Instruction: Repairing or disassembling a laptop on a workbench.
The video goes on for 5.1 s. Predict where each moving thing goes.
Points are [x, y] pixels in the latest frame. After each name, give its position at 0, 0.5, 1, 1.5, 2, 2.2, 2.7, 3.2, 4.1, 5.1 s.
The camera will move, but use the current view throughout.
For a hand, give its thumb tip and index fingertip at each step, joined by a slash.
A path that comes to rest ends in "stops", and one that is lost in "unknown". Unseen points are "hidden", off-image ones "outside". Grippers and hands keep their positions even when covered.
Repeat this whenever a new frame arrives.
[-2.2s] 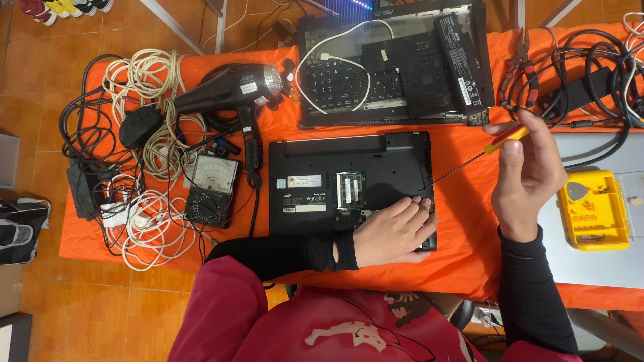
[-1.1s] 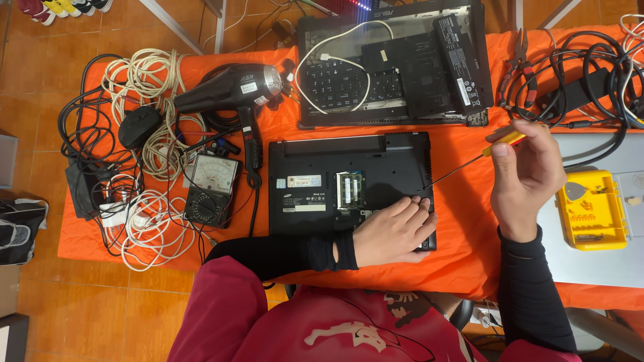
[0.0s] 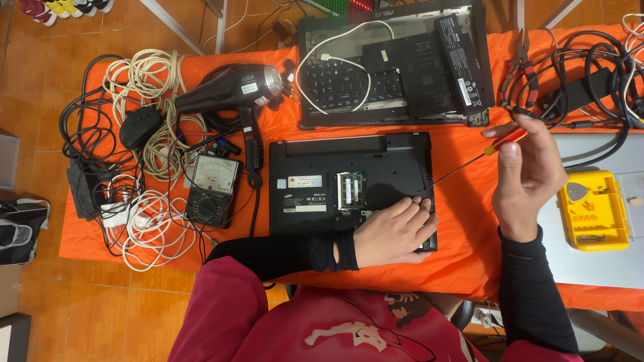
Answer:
yellow and red screwdriver: [487, 151] [486, 151] [486, 151] [486, 151] [486, 151] [485, 152] [486, 154] [483, 156] [478, 165] [477, 181]
left hand: [427, 253]/[429, 213] [426, 253]/[428, 214] [426, 253]/[427, 213] [426, 253]/[427, 214] [425, 253]/[427, 214] [426, 254]/[427, 214] [427, 255]/[428, 216] [425, 257]/[429, 218] [425, 255]/[427, 217] [418, 264]/[421, 227]
right hand: [503, 140]/[518, 116] [503, 144]/[514, 124] [502, 144]/[515, 126] [498, 141]/[514, 126] [498, 141]/[515, 125] [497, 141]/[517, 121] [500, 144]/[517, 126] [500, 151]/[506, 128] [485, 164]/[500, 142] [481, 179]/[508, 159]

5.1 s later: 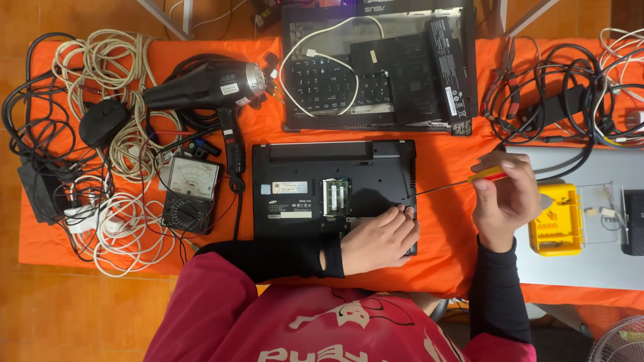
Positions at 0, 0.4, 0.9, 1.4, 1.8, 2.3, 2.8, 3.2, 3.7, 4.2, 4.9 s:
right hand: [474, 177]/[502, 160] [484, 179]/[502, 158] [482, 178]/[502, 161] [482, 175]/[502, 159] [482, 171]/[500, 155] stops

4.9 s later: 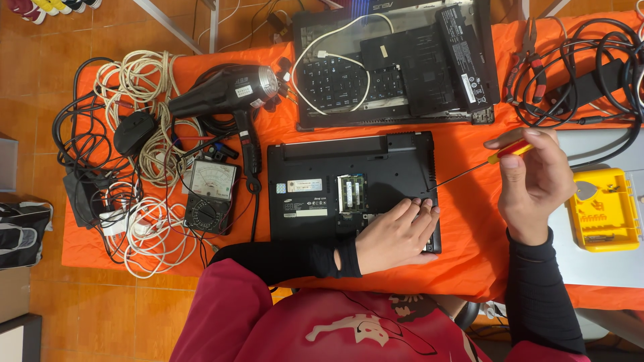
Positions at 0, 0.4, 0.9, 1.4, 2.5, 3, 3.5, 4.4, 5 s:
yellow and red screwdriver: [491, 160] [490, 162] [492, 163] [493, 164] [482, 167] [473, 180] [467, 191] outside outside
left hand: [434, 259]/[431, 207] [432, 257]/[430, 206] [433, 257]/[430, 206] [434, 256]/[431, 207] [430, 252]/[428, 207] [430, 248]/[428, 203] [434, 253]/[433, 205] [398, 243]/[376, 189] [288, 204]/[271, 183]
right hand: [505, 156]/[522, 135] [500, 159]/[524, 140] [511, 160]/[529, 138] [508, 159]/[525, 143] [495, 168]/[510, 145] [491, 179]/[493, 168] [463, 195]/[468, 195] outside outside

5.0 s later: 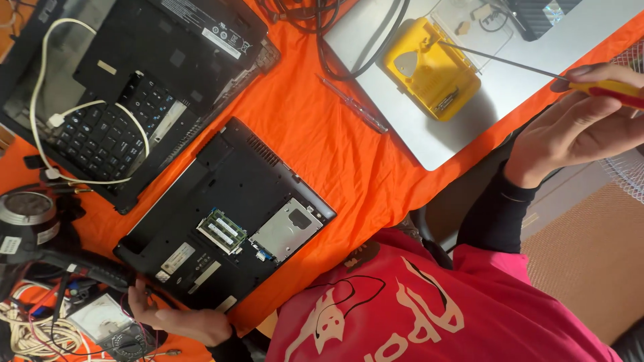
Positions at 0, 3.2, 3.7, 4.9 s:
yellow and red screwdriver: [558, 77] [507, 47] [568, 78] hidden
left hand: [156, 312]/[133, 289] [179, 263]/[147, 265] [203, 259]/[176, 269] [211, 283]/[171, 282]
right hand: [613, 97]/[622, 82] [549, 95]/[583, 90] [615, 105]/[639, 102] unknown

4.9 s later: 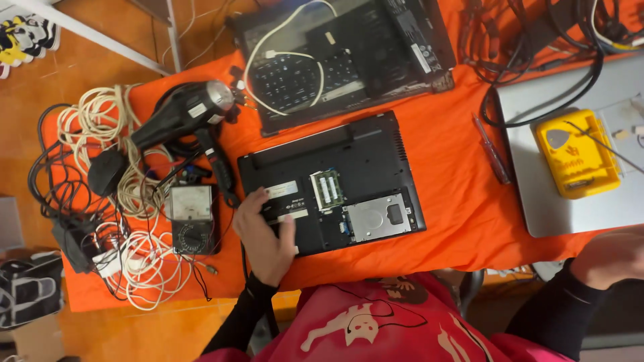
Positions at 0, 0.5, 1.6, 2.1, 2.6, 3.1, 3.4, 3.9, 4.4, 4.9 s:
yellow and red screwdriver: hidden [583, 157] [446, 153] [436, 157] [428, 161] [394, 168] [392, 157] [397, 158] [365, 170] [375, 173]
left hand: [283, 217]/[261, 196] [410, 254]/[400, 199] [416, 234]/[398, 190] [415, 233]/[397, 188] [414, 233]/[396, 189] [416, 234]/[396, 190] [413, 234]/[394, 190] [412, 235]/[394, 191] [412, 236]/[393, 192] [411, 237]/[391, 197]

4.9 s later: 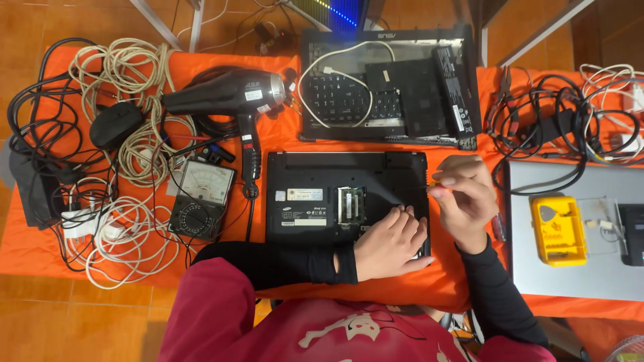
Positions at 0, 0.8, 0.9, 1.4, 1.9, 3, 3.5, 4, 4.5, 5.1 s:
right hand: [429, 187]/[445, 177] [436, 183]/[450, 173] [437, 183]/[451, 174] [447, 182]/[451, 167] [453, 180]/[462, 158] [445, 187]/[453, 171] [446, 184]/[458, 166] [444, 182]/[461, 166] stops

